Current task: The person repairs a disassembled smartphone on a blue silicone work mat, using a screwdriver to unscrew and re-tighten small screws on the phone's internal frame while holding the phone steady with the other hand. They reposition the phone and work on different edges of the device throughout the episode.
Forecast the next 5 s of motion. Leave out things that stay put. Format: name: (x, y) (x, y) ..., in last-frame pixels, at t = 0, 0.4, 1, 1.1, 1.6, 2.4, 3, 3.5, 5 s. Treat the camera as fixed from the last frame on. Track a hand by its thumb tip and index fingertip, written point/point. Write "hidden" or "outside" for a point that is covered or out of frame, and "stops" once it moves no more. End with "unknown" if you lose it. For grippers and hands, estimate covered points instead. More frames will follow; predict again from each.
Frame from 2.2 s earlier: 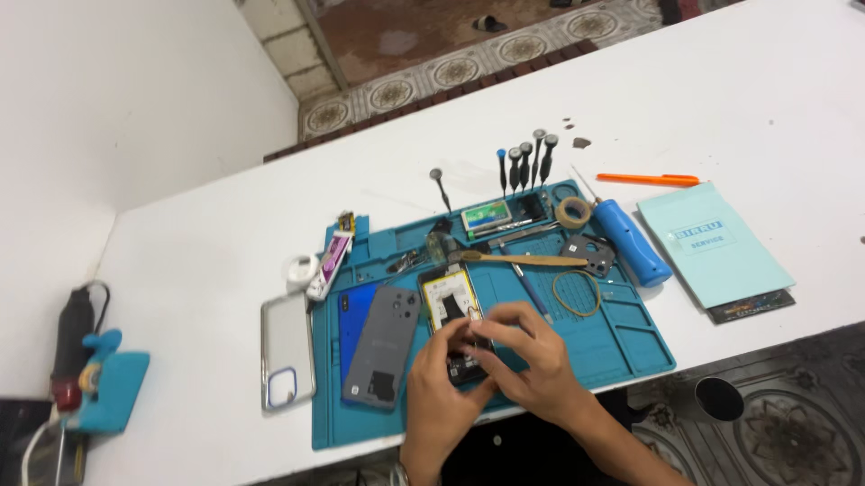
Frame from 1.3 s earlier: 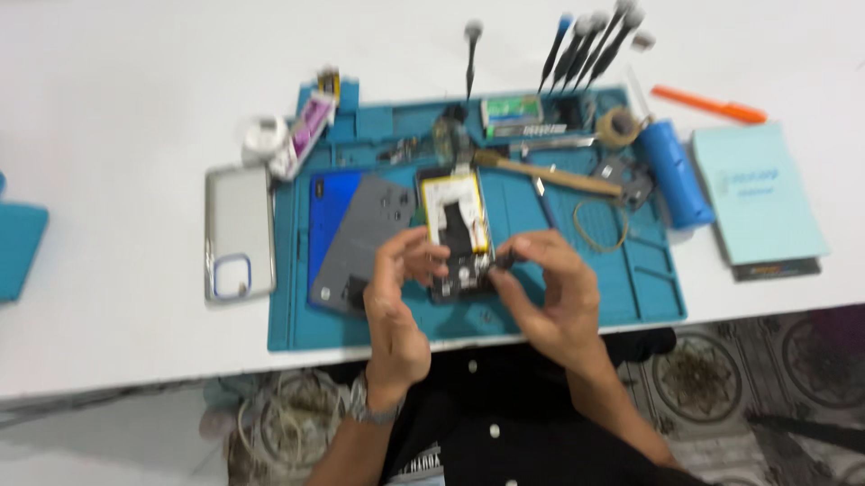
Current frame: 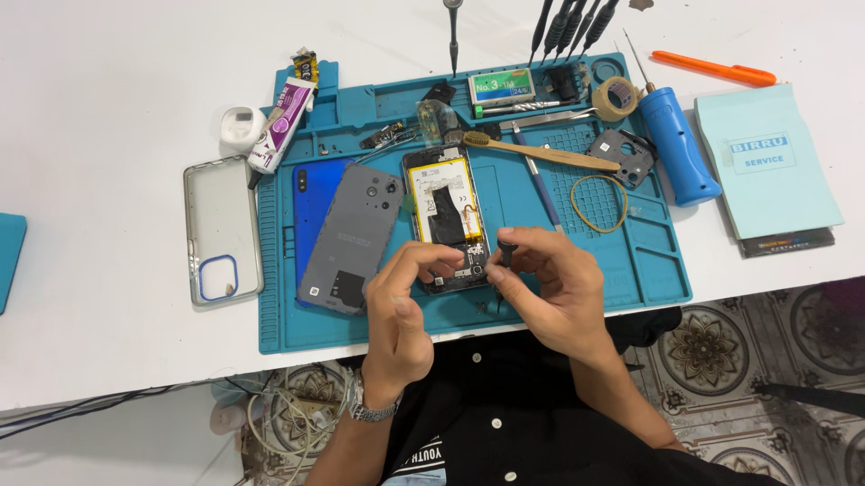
dark precision screwdriver with silver cap: (504, 261) (544, 248) (549, 244) (552, 244) (557, 243) (542, 246) (539, 247) (530, 257) (502, 254)
left hand: (402, 301)/(457, 257) (488, 290)/(476, 261) (499, 295)/(491, 283) (501, 296)/(493, 288) (502, 297)/(480, 280) (501, 295)/(489, 286) (499, 292)/(484, 290) (497, 292)/(480, 292) (504, 302)/(464, 295)
right hand: (494, 273)/(502, 232) (551, 237)/(590, 203) (555, 237)/(593, 201) (561, 235)/(599, 201) (570, 229)/(610, 196) (546, 238)/(583, 201) (543, 239)/(581, 204) (526, 258)/(568, 224) (493, 271)/(510, 236)

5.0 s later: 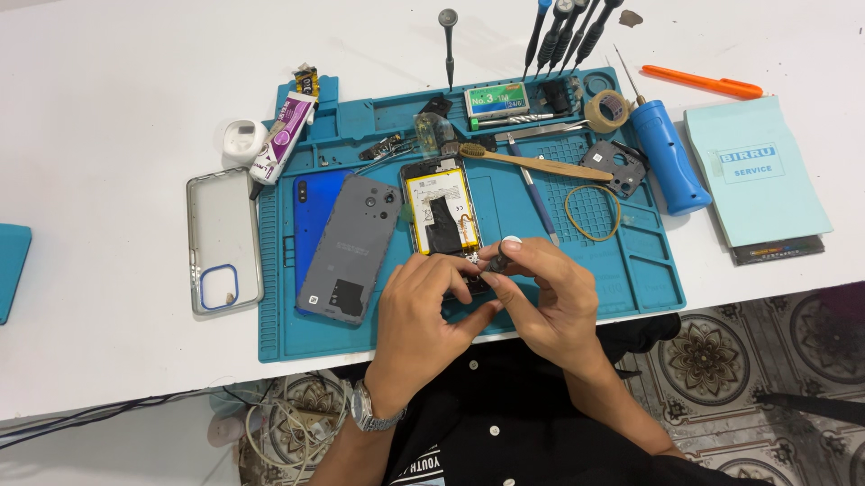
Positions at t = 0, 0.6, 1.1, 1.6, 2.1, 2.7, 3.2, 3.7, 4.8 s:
dark precision screwdriver with silver cap: (497, 262) (494, 268) (498, 275) (508, 253) (499, 268) (507, 266) (525, 252) (536, 263) (533, 265)
left hand: (500, 309)/(460, 302) (499, 307)/(460, 303) (505, 309)/(459, 304) (453, 275)/(439, 282) (408, 278)/(420, 277) (399, 280)/(419, 275) (395, 277)/(417, 278) (495, 303)/(482, 290) (491, 301)/(474, 297)
right hand: (489, 278)/(504, 244) (487, 283)/(504, 253) (501, 283)/(509, 255) (497, 268)/(522, 226) (485, 283)/(514, 243) (494, 278)/(526, 254) (523, 250)/(550, 218) (545, 260)/(588, 228) (542, 263)/(587, 237)

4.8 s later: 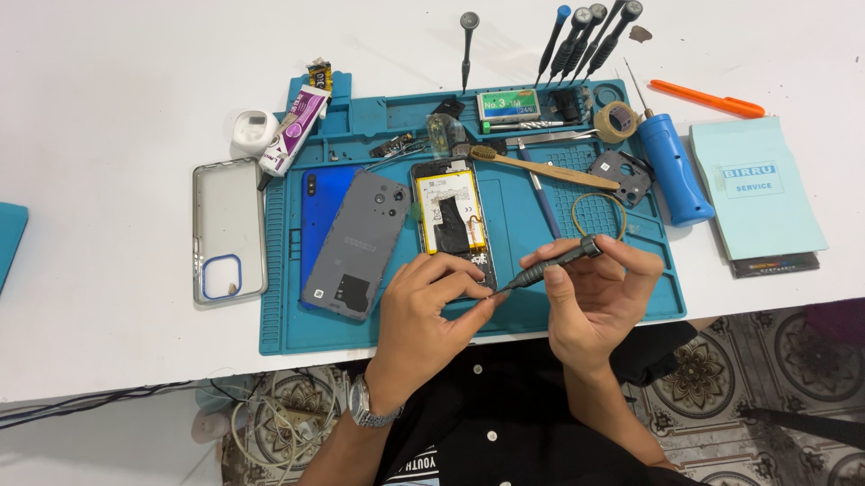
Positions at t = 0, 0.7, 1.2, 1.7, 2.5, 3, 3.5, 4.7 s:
dark precision screwdriver with silver cap: (543, 267) (543, 270) (541, 271) (537, 273) (534, 278) stops
left hand: (499, 301)/(482, 297) (492, 301)/(480, 299) (494, 301)/(477, 303) (500, 303)/(477, 301) (502, 304)/(474, 302) (505, 305)/(475, 302) (505, 305)/(473, 303) (511, 317)/(479, 273)
right hand: (552, 266)/(599, 242) (549, 269)/(600, 249) (547, 270)/(596, 250) (540, 274)/(589, 250) (540, 277)/(588, 257) (542, 277)/(591, 257) (539, 279)/(589, 258) (534, 284)/(588, 260)

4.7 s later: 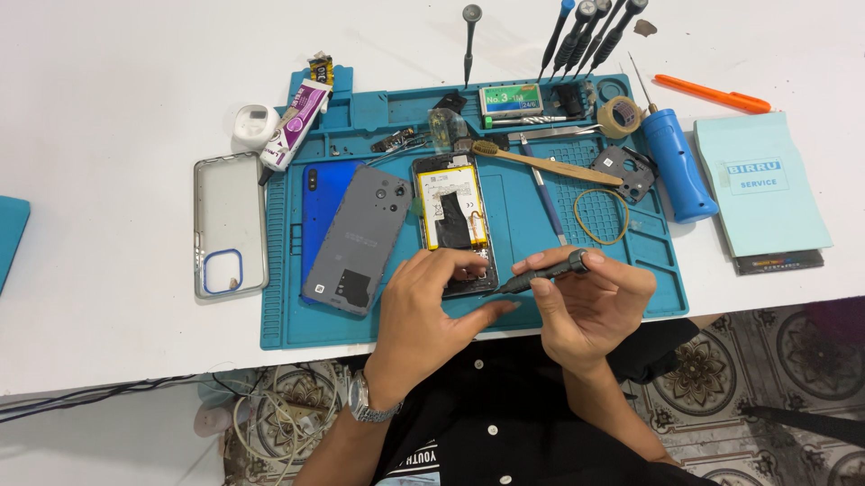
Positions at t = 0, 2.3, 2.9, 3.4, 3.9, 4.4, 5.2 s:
dark precision screwdriver with silver cap: (534, 277) (446, 273) (442, 276) (439, 283) (444, 284) (444, 281) (558, 221)
left hand: (513, 313)/(480, 268) (277, 453)/(206, 479) (383, 275)/(371, 256) (418, 272)/(404, 258) (430, 279)/(416, 265) (424, 281)/(421, 269) (412, 288)/(430, 271)
right hand: (535, 280)/(590, 256) (451, 281)/(451, 265) (435, 311)/(448, 268) (435, 305)/(436, 272) (436, 306)/(442, 273) (435, 310)/(447, 270) (551, 221)/(587, 181)

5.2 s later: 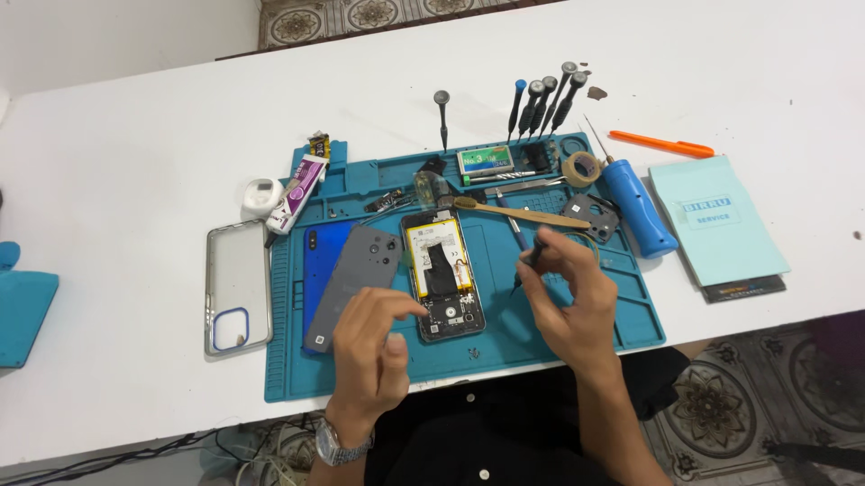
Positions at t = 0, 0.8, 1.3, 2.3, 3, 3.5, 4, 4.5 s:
dark precision screwdriver with silver cap: (528, 263) (508, 308) (503, 313) (496, 316) (499, 322) (498, 324) stops
left hand: (398, 330)/(417, 315) (491, 404)/(469, 346) (491, 409)/(469, 358) (490, 411)/(466, 364) (472, 351)/(459, 334) (471, 353)/(458, 336) (472, 351)/(459, 335) (476, 360)/(458, 321)
right hand: (523, 264)/(548, 228) (499, 320)/(519, 281) (494, 330)/(514, 289) (489, 333)/(504, 291) (500, 334)/(524, 293) (498, 337)/(520, 294) (498, 337)/(517, 297) (499, 337)/(512, 306)

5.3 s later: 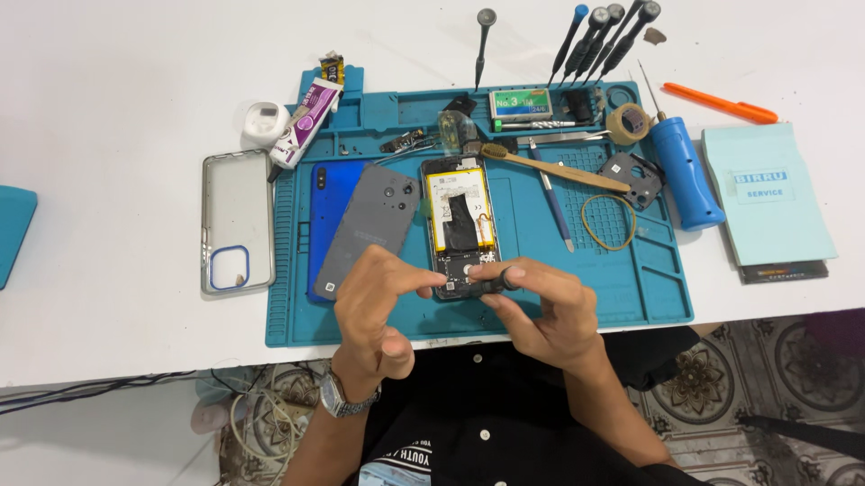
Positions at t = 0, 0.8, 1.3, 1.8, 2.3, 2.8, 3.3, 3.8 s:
dark precision screwdriver with silver cap: (495, 283) (473, 285) (471, 282) (459, 284) (467, 282) (459, 289) (460, 288) (473, 279)
left hand: (398, 343)/(437, 278) (401, 342)/(443, 281) (403, 342)/(442, 283) (409, 343)/(440, 288) (411, 337)/(439, 287) (412, 333)/(439, 287) stops
right hand: (485, 299)/(509, 268) (474, 299)/(484, 276) (465, 300)/(477, 269) (446, 305)/(458, 280) (455, 299)/(469, 270) (451, 310)/(460, 276) (453, 313)/(460, 277) (462, 296)/(478, 265)

